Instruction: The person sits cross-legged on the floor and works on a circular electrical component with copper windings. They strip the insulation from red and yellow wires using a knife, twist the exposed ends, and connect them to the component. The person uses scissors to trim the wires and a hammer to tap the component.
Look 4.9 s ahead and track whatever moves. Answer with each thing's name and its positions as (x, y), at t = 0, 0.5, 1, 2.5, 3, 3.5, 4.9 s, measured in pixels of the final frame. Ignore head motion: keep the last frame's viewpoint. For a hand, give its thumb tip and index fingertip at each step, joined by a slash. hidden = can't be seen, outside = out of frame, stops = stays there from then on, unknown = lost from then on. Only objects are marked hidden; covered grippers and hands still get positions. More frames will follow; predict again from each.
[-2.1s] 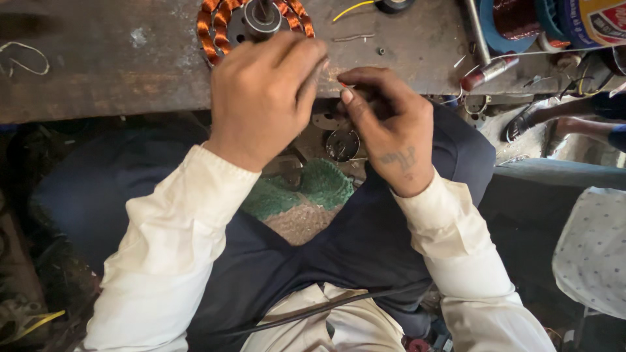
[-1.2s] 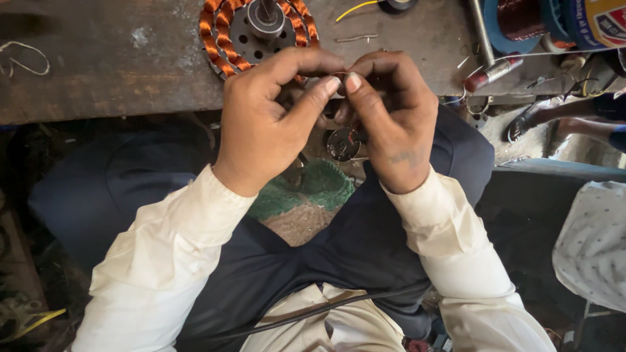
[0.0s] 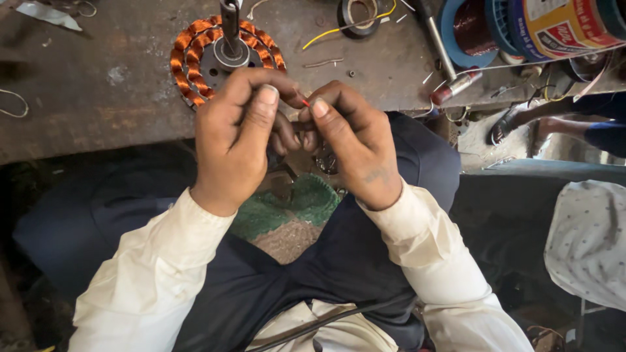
left hand: (276, 98)/(286, 90) (296, 104)/(295, 92) (299, 103)/(288, 103) (293, 106)/(297, 89) (292, 92)/(292, 88) (285, 87)/(291, 85) (266, 82)/(282, 98)
right hand: (321, 107)/(309, 117) (309, 112)/(320, 102) (315, 120)/(322, 106) (328, 99)/(317, 109) (314, 114)/(305, 109) (317, 107)/(312, 104) (316, 108)/(307, 111)

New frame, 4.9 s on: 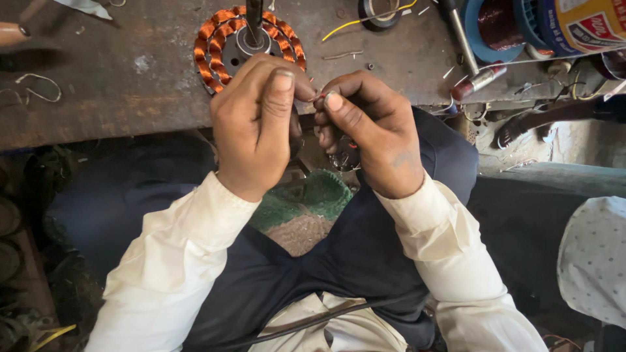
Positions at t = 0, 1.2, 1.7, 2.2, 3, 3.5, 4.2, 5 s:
short red lead wire: (322, 96) (310, 82) (301, 66) (314, 67) (326, 77) (329, 80) (320, 84) (321, 84)
left hand: (287, 73)/(301, 89) (312, 73)/(301, 73) (311, 47)/(295, 63) (299, 60)/(306, 56) (317, 88)/(299, 54) (323, 85)/(330, 73) (320, 91)/(320, 81) (319, 84)/(299, 37)
right hand: (335, 101)/(326, 104) (340, 80)/(330, 97) (323, 70)/(331, 63) (345, 48)/(336, 69) (337, 83)/(350, 72) (340, 81)/(355, 76) (336, 87)/(350, 78) (339, 87)/(353, 84)

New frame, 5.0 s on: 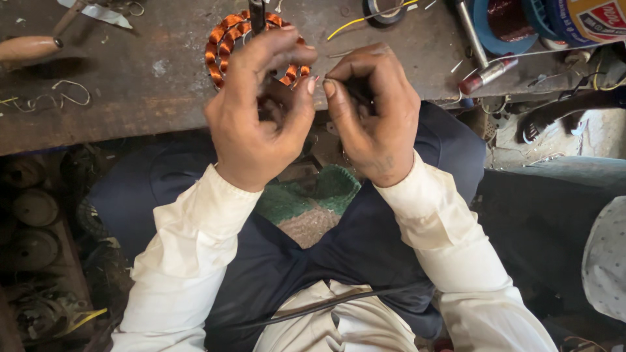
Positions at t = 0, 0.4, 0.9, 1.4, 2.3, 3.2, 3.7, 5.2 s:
copper-wound fan stator with shaft: (257, 53) (257, 53) (257, 53) (257, 53) (258, 59) (247, 60) (233, 82) (233, 82)
short red lead wire: (326, 79) (323, 83) hidden hidden (361, 47) stops
left hand: (308, 80)/(282, 35) (316, 87)/(287, 46) (296, 75)/(254, 48) (275, 35)/(230, 9) (222, 11)/outside (159, 41)/(96, 11) (224, 128)/(213, 122) (261, 126)/(282, 123)
right hand: (331, 83)/(343, 79) (330, 86)/(342, 79) (341, 78)/(351, 68) unknown

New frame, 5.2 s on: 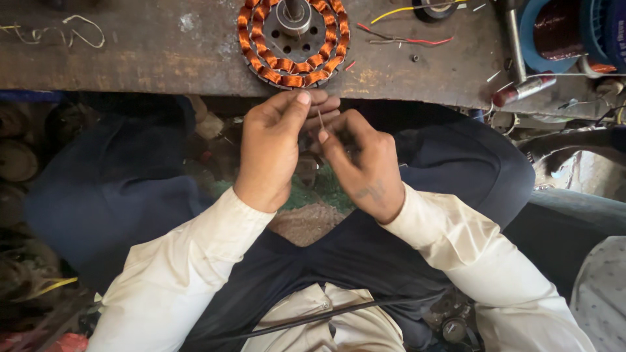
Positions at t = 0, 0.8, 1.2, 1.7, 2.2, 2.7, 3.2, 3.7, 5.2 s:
curved red lead wire with grey sleeve: (324, 129) (337, 189) (348, 152) (352, 154) (353, 150) (351, 150) (350, 146) (355, 139) (348, 113)
left hand: (303, 96)/(324, 97) (316, 102)/(327, 96) (333, 128)/(340, 119) (336, 132)/(333, 111) (346, 140)/(343, 127) (341, 135)/(359, 129) (336, 132)/(341, 106) (327, 121)/(335, 108) (329, 108)/(324, 103)
right hand: (325, 135)/(330, 137) (343, 159)/(345, 162) (345, 159)/(351, 147) (350, 154)/(354, 153) (355, 153)/(357, 155) (354, 149)/(355, 151) (351, 148)/(353, 148) (356, 140)/(360, 135) (354, 114)/(358, 105)

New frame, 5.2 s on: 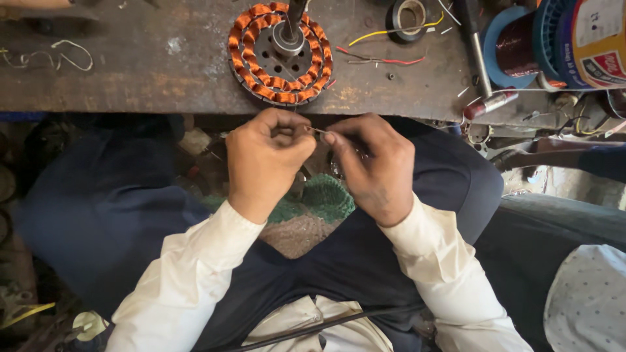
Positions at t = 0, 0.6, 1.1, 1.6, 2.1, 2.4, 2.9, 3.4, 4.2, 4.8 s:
curved red lead wire with grey sleeve: (327, 134) (328, 134) (326, 138) (323, 147) (321, 148) (322, 151) (351, 220) (336, 192) hidden hidden
left hand: (309, 130)/(304, 124) (306, 133)/(312, 125) (307, 143)/(317, 133) (304, 149)/(312, 143) (301, 158)/(312, 146) (310, 156)/(314, 148) (302, 149)/(306, 167) (290, 140)/(303, 154) (301, 155)/(290, 151) (274, 143)/(272, 137)
right hand: (332, 136)/(335, 128) (331, 137)/(333, 122) (332, 143)/(333, 130) (330, 153)/(325, 138) (327, 150)/(324, 136) (328, 156)/(331, 136) (325, 156)/(330, 146) (320, 154)/(322, 142) (325, 151)/(331, 138) (386, 22)/(388, 6)

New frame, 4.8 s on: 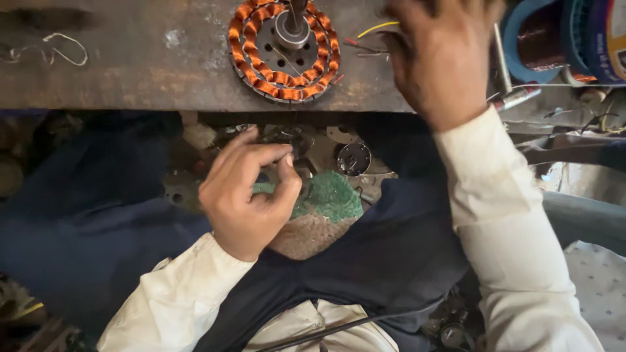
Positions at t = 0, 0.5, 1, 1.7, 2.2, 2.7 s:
left hand: (285, 157)/(283, 152) (278, 143)/(275, 144) (217, 147)/(208, 142) (305, 151)/(321, 134) (254, 166)/(271, 161) (260, 127)/(255, 89)
right hand: (398, 35)/(401, 19) (303, 145)/(281, 121) (317, 134)/(289, 116) (332, 206)/(330, 191) (287, 111)/(309, 55) (312, 128)/(314, 111)

